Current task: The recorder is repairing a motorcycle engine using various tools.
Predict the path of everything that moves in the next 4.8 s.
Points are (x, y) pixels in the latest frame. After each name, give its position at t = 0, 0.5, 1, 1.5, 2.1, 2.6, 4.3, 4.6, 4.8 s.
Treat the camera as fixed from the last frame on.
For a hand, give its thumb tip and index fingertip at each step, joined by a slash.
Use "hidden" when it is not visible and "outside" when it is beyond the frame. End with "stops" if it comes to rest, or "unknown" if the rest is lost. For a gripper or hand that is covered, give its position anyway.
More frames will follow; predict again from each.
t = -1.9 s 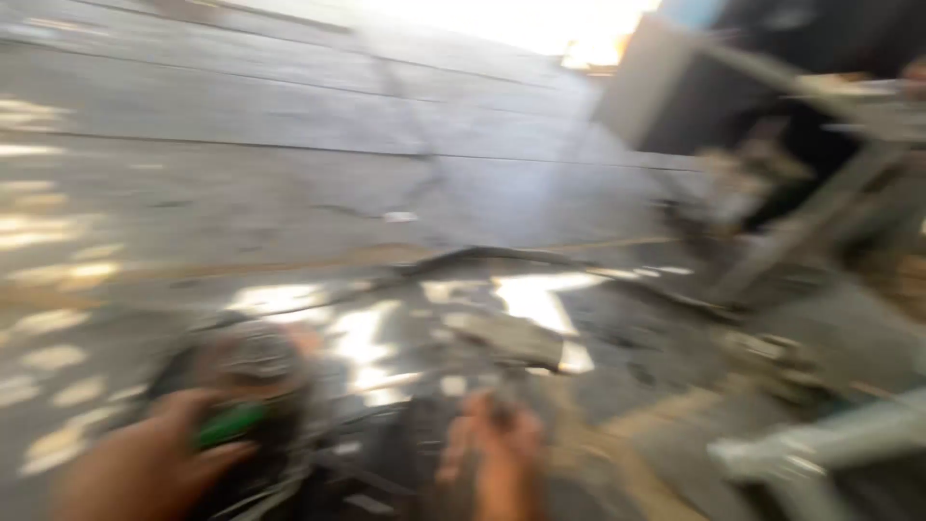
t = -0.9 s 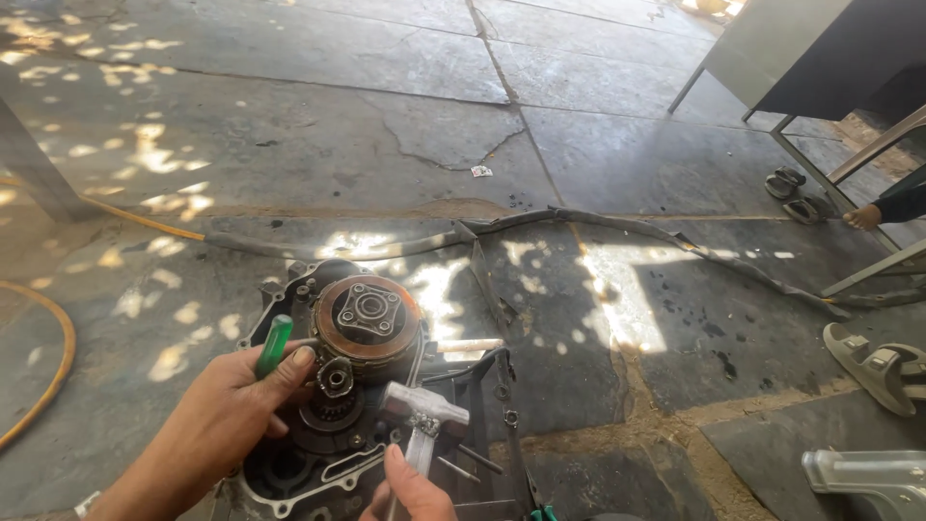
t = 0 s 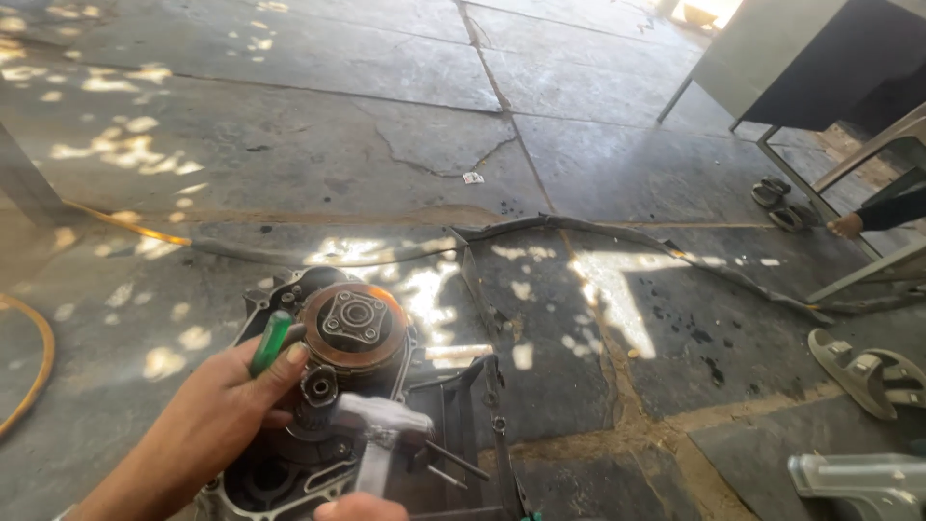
steel hammer with metal handle: (421, 444) (430, 440) outside (318, 511) (340, 462) (317, 508) (674, 443) (667, 470) (669, 478)
green-handled screwdriver: (266, 355) (193, 326) (64, 307) (36, 290) (25, 290) (8, 287) (305, 370) (273, 365) (274, 366)
left hand: (297, 344)/(311, 356) (239, 309)/(257, 330) (96, 276)/(136, 284) (70, 263)/(113, 271) (57, 261)/(107, 275) (47, 257)/(88, 270) (337, 415)/(299, 392) (303, 398)/(293, 391) unknown

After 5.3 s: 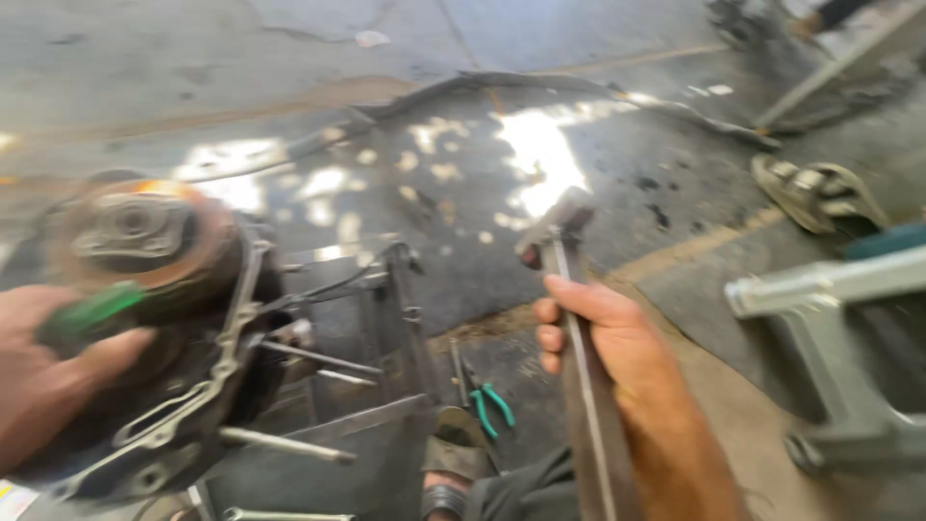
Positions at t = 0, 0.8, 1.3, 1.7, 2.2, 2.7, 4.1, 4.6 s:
steel hammer with metal handle: (576, 326) (546, 317) (512, 296) (281, 293) outside outside (156, 429) (142, 440)
green-handled screwdriver: (84, 314) (72, 340) outside outside hidden hidden hidden hidden
left hand: (145, 341)/(121, 338) (123, 365)/(126, 337) outside outside unknown
right hand: (556, 281)/(550, 287) (537, 287)/(523, 293) (508, 285)/(509, 290) (275, 354)/(269, 305) outside outside (185, 436)/(165, 426) (161, 436)/(159, 430)

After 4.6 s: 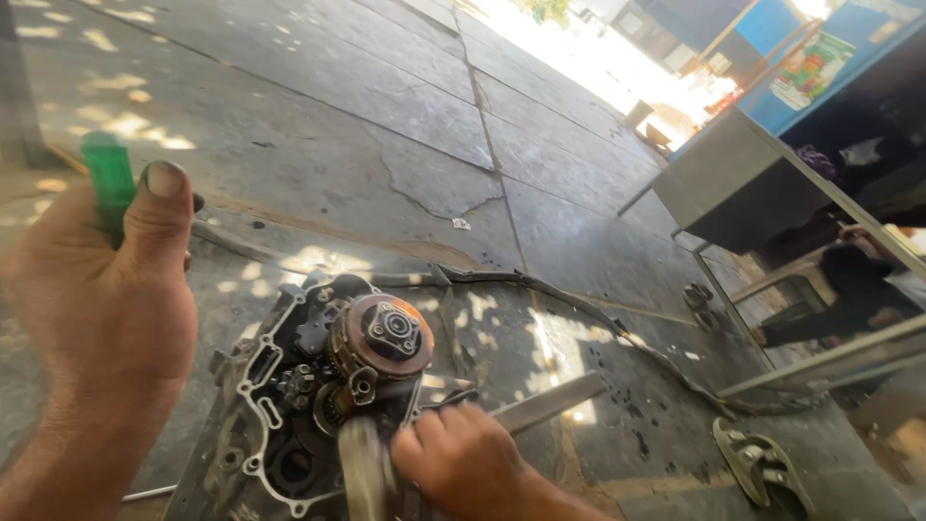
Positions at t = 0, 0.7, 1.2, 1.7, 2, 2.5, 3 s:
steel hammer with metal handle: (405, 456) (453, 456) (422, 477) (382, 461) (427, 473) (483, 440) (480, 448)
green-handled screwdriver: (113, 205) (329, 346) (338, 371) (335, 376) (324, 356) (362, 360) (340, 361)
left hand: (173, 171)/(186, 238) (350, 357)/(331, 371) (338, 403)/(343, 411) (338, 403)/(342, 411) (350, 371)/(324, 400) (363, 381)/(340, 391) (344, 375)/(322, 395)
right hand: (415, 458)/(425, 453) (468, 433)/(438, 451) (425, 454)/(390, 469) (401, 452)/(373, 465) (435, 458)/(408, 473) (481, 425)/(461, 445) (482, 441)/(460, 460)

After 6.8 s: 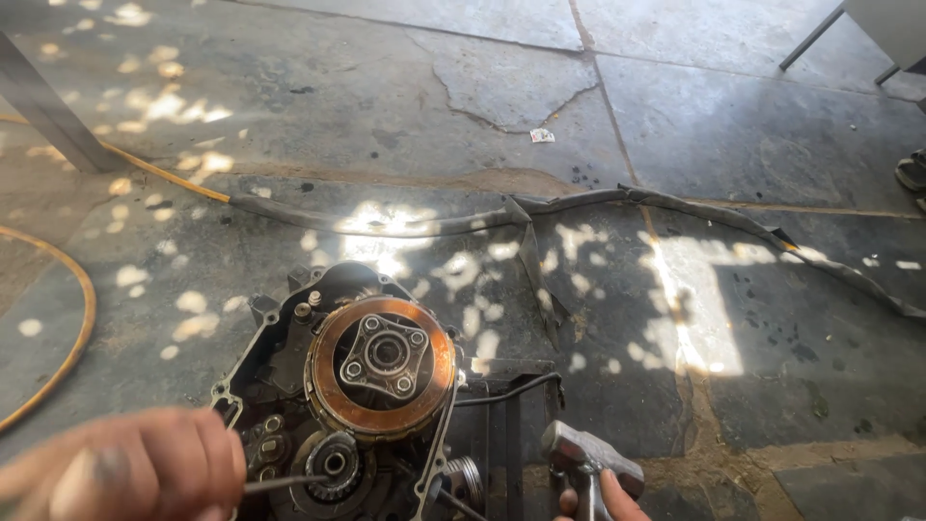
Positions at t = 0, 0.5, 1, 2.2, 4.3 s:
steel hammer with metal handle: hidden (585, 485) (587, 491) outside hidden
green-handled screwdriver: hidden (322, 510) (324, 501) outside hidden

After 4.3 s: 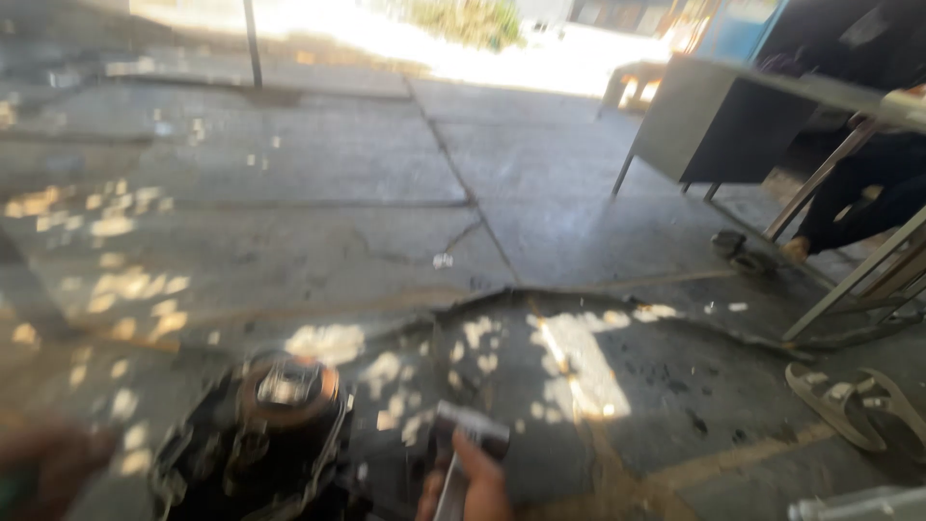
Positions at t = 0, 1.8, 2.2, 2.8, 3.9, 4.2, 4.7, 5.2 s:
steel hammer with metal handle: hidden hidden (351, 471) (330, 462) (339, 470) (371, 455) (410, 460) (490, 436)
green-handled screwdriver: hidden (248, 402) (219, 427) (207, 433) (218, 430) (245, 416) (245, 416) (193, 396)

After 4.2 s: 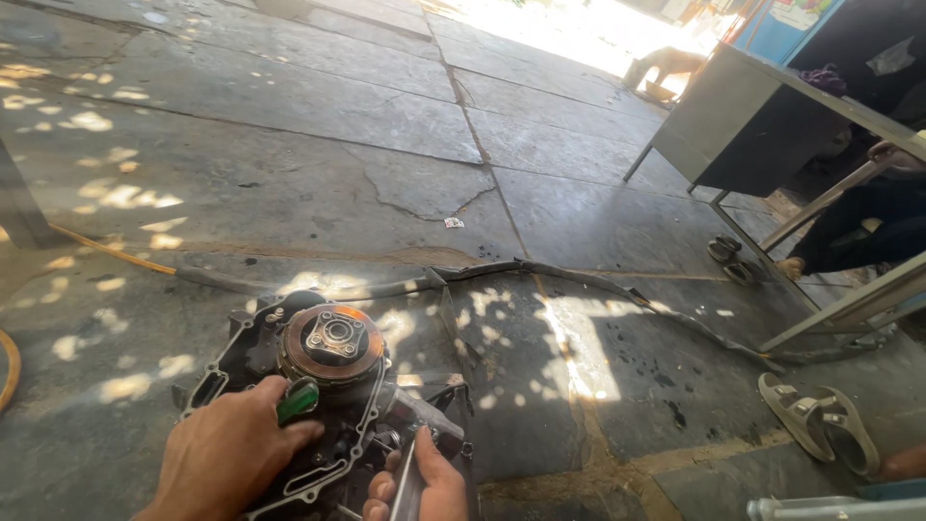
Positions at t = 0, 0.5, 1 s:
steel hammer with metal handle: (412, 456) (453, 466) (548, 455)
green-handled screwdriver: (292, 404) (288, 402) (235, 374)
left hand: (317, 431)/(279, 414) (307, 418)/(278, 422) (278, 379)/(255, 387)
right hand: (431, 430)/(397, 458) (473, 434)/(440, 461) (571, 415)/(536, 433)

